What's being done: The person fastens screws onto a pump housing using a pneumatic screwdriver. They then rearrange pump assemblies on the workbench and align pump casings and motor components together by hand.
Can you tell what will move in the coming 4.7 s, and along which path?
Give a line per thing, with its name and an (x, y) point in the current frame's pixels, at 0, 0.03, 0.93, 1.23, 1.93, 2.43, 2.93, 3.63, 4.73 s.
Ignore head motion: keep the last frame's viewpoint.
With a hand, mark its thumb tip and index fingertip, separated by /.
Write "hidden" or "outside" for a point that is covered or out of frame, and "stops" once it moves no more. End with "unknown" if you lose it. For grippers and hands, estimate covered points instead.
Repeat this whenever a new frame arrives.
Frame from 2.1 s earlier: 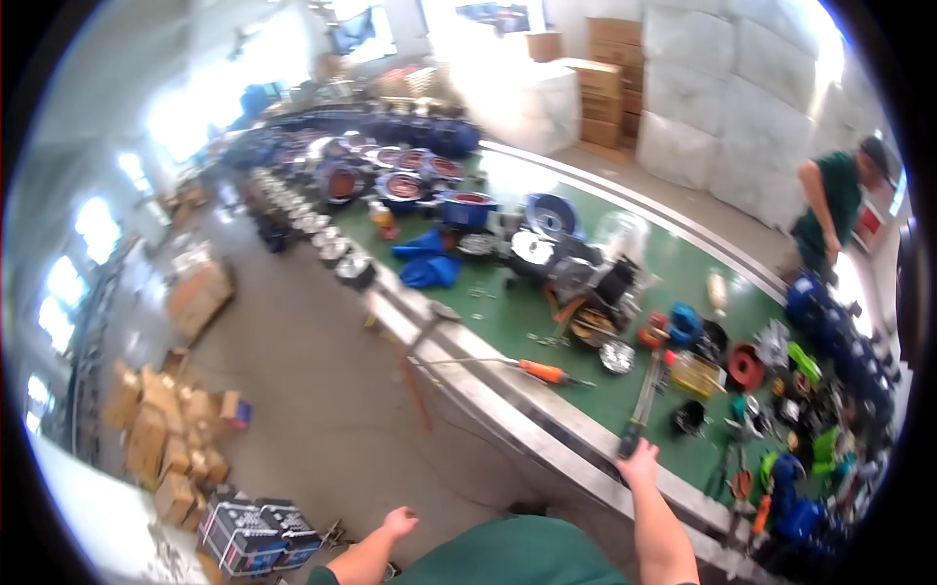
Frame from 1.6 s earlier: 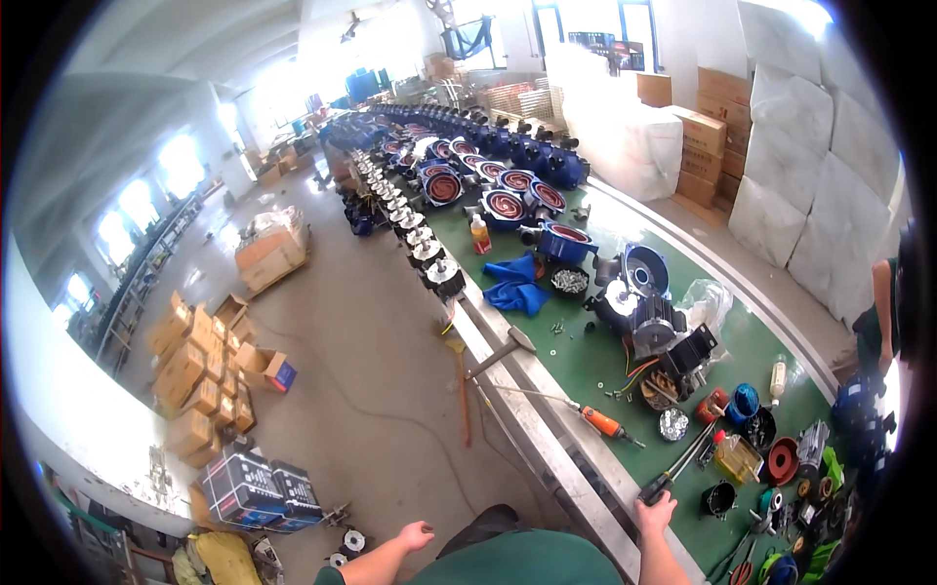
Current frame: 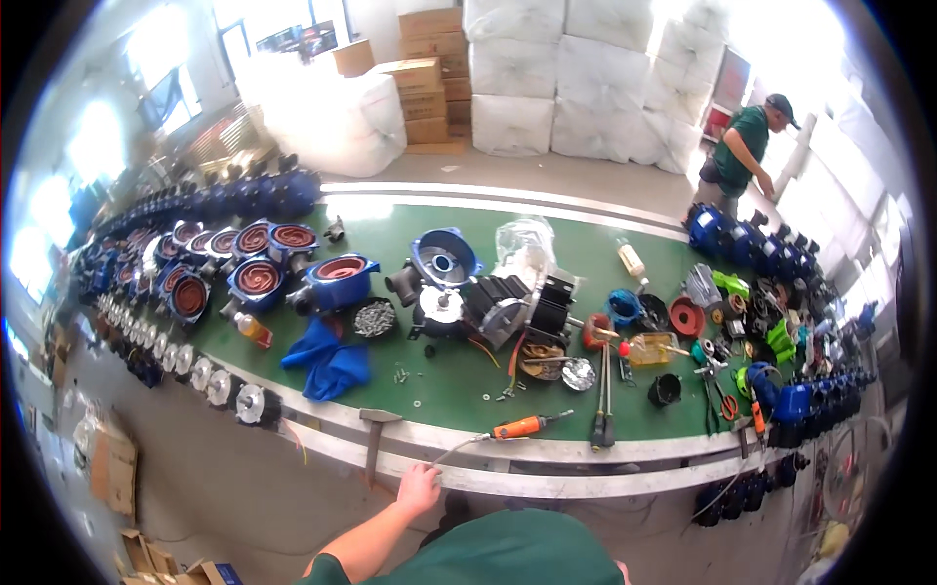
small amber bottle with white cap: (252, 329) (252, 329) (252, 329) (252, 329) (252, 329) (252, 329) (252, 329) (245, 332) (276, 318)
left hand: (437, 485)/(441, 470) (437, 486)/(440, 472) (475, 500)/(476, 484) (490, 500)/(489, 485) (446, 518)/(439, 504) (380, 432)/(372, 424) (310, 335)/(308, 334) (255, 329)/(235, 332) (235, 320)/(218, 319)
right hand: (597, 564)/(600, 560) (596, 565)/(599, 561) (606, 566)/(609, 562) (614, 571)/(616, 569) (621, 531)/(622, 527) (609, 539)/(612, 535) (600, 558)/(603, 552) (608, 555)/(613, 548) (623, 545)/(627, 541)

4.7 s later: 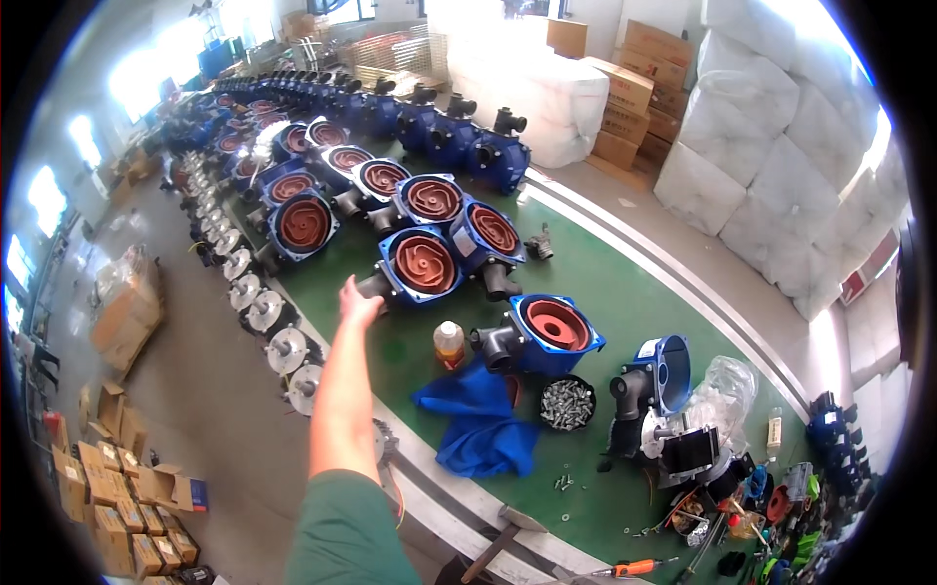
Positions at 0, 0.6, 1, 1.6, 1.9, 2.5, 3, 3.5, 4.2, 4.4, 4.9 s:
blue pump housing with red impeller: (420, 266) (414, 271) (379, 316) (467, 406) (650, 555) outside outside outside (705, 577) stops
left hand: (374, 297)/(348, 280) (377, 306)/(374, 311) (346, 290)/(331, 300) (348, 387)/(346, 369) (591, 532)/(587, 518) outside/(688, 581) (680, 579)/(665, 574) (664, 566)/(654, 560) (645, 536)/(633, 534) (665, 499)/(656, 490) (718, 454)/(723, 446)

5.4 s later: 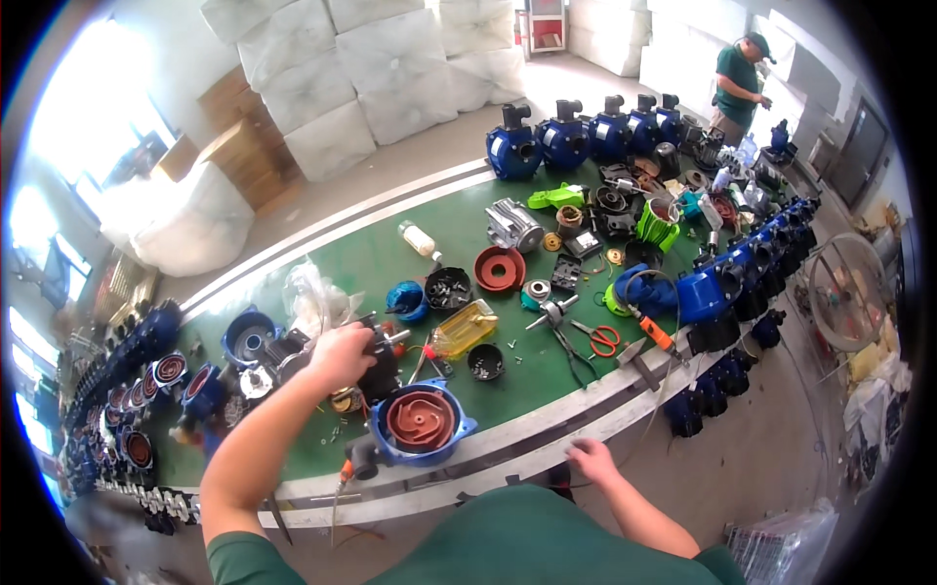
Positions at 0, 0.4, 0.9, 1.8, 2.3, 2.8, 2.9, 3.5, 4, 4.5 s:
black finned motor with silver end plate: (373, 360) (549, 396) (549, 445) (560, 439) (557, 439) stops
left hand: (372, 362)/(366, 347) (518, 390)/(510, 387) (523, 480)/(522, 476) (558, 449)/(557, 441) (562, 444)/(542, 445) (423, 492)/(421, 490) (387, 471)/(386, 466) (388, 387)/(391, 384) (381, 380)/(382, 377) (387, 380)/(388, 375)
right hand: (568, 451)/(568, 444) (569, 411)/(568, 401) (582, 462)/(578, 451) (585, 461)/(583, 451) (588, 462)/(585, 449) (628, 425)/(626, 415) (631, 424)/(630, 415) (605, 542)/(610, 538) (596, 523)/(602, 518) (532, 474)/(534, 466)

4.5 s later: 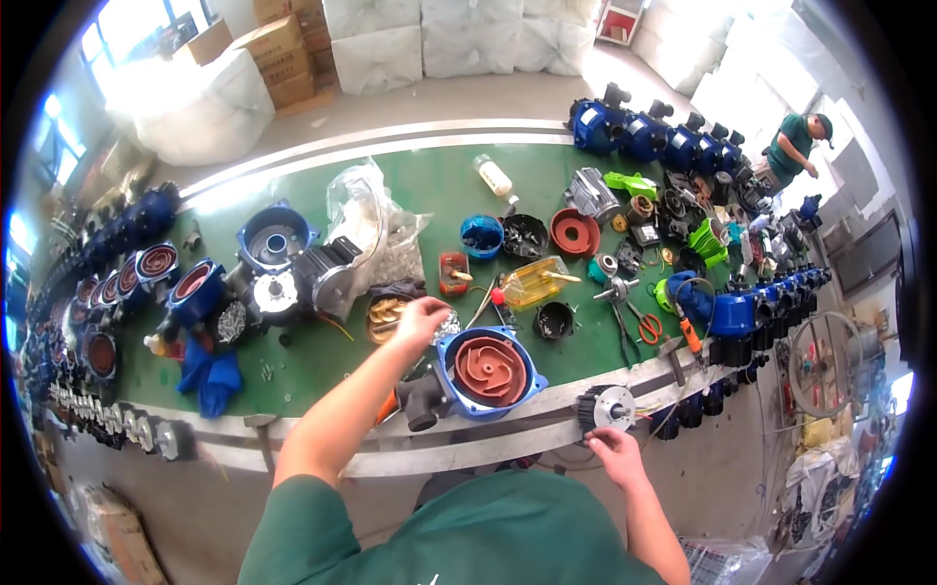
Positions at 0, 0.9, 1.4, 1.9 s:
left hand: (454, 317)/(453, 312) (427, 298)/(427, 291) (428, 296)/(430, 296) (451, 318)/(452, 315)
right hand: (591, 442)/(591, 434) (639, 469)/(631, 464) (642, 478)/(637, 474) (644, 473)/(641, 464)

